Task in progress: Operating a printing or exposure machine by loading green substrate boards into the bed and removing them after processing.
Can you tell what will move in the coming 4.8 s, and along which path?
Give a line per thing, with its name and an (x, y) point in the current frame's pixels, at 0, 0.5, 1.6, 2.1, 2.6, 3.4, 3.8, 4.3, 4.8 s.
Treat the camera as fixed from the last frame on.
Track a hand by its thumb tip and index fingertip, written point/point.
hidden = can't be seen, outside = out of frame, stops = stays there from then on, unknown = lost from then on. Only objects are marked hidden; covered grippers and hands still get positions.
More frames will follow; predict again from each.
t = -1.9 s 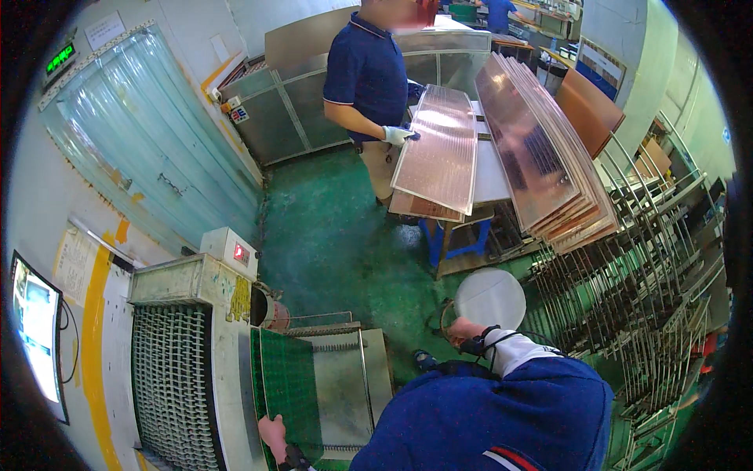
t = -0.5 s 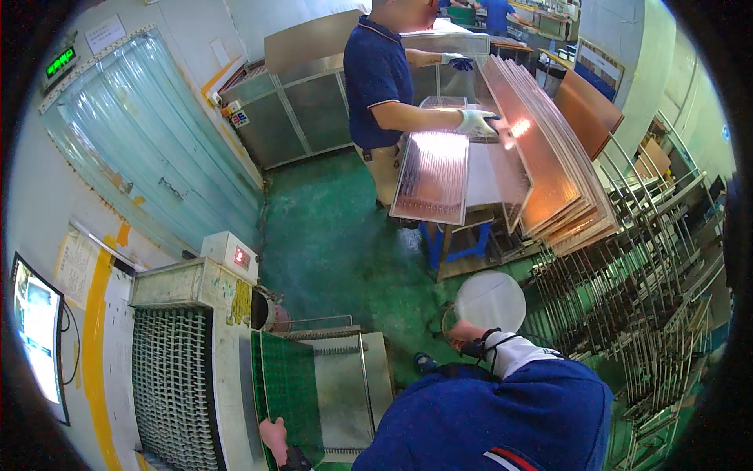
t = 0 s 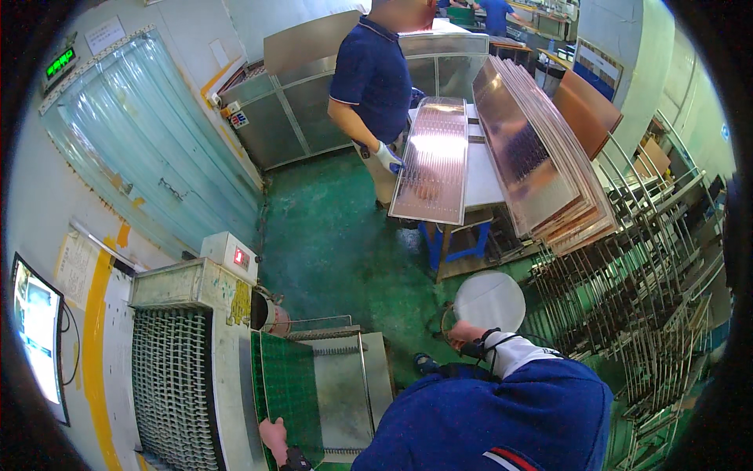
green substrate board: (287, 394) (287, 395) (286, 396) (285, 396) (257, 404) (178, 408) (177, 399) (170, 403) (168, 389)
left hand: (280, 422)/(272, 421) (280, 422)/(272, 422) (281, 422)/(274, 421) (279, 422)/(272, 422) (235, 441)/(231, 442) (214, 467)/(208, 457) (209, 431)/(208, 425) (200, 418)/(204, 412) (207, 405)/(198, 404)
right hand: (447, 342)/(451, 341) (449, 341)/(452, 341) (448, 344)/(451, 342) (449, 343)/(451, 341) (448, 344)/(449, 344) (430, 336)/(434, 337) (448, 332)/(449, 332) (446, 333)/(444, 331) (437, 327)/(439, 327)

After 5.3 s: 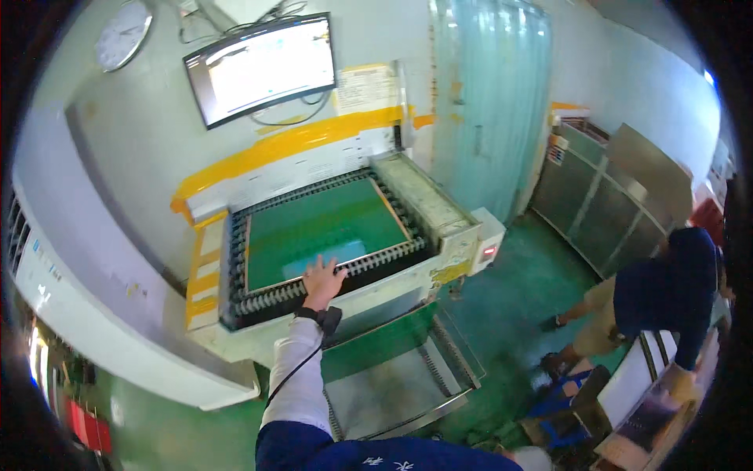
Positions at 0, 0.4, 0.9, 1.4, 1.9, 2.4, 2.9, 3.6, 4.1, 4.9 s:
green substrate board: (320, 231) (312, 224) stops
green substrate board: (376, 344) (376, 344) (376, 344) (376, 344) (372, 348) (379, 345) (376, 345) (315, 284) (326, 303) (342, 286)
left hand: (345, 273)/(333, 260) (330, 256)/(317, 245) (332, 262)/(324, 248) (355, 357)/(350, 341) (352, 349)/(348, 345) (352, 348)/(345, 343) (352, 350)/(344, 344) (245, 312)/(244, 296) (271, 359)/(281, 347) (315, 334)/(321, 327)
right hand: (502, 449)/(498, 452) (480, 461)/(482, 460) (484, 466)/(484, 467) (487, 443)/(484, 448) (491, 448)/(487, 451) (491, 458)/(485, 456) (508, 460)/(501, 462) (493, 450)/(496, 449) (493, 435)/(491, 437) (506, 445)/(501, 449)

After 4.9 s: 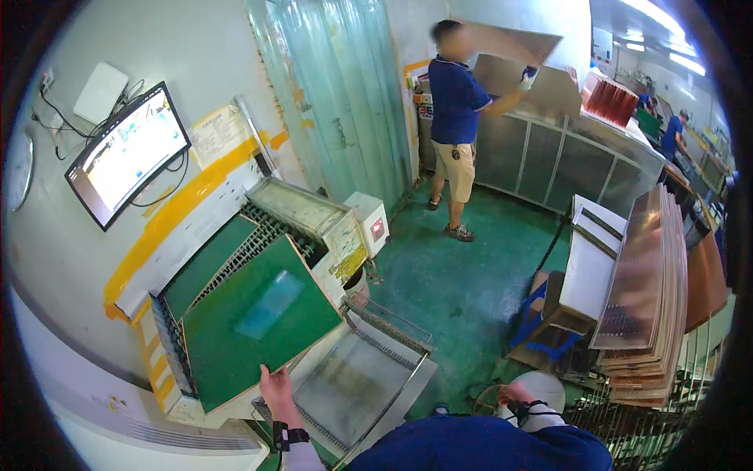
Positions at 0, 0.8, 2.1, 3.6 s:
green substrate board: (256, 320) (242, 322) (238, 315) (229, 307)
left hand: (257, 372)/(259, 364) (260, 356)/(262, 351) (254, 339)/(265, 338) (244, 338)/(255, 336)
right hand: (497, 387)/(495, 393) (495, 399)/(495, 402) (495, 400)/(488, 406) (489, 416)/(490, 417)

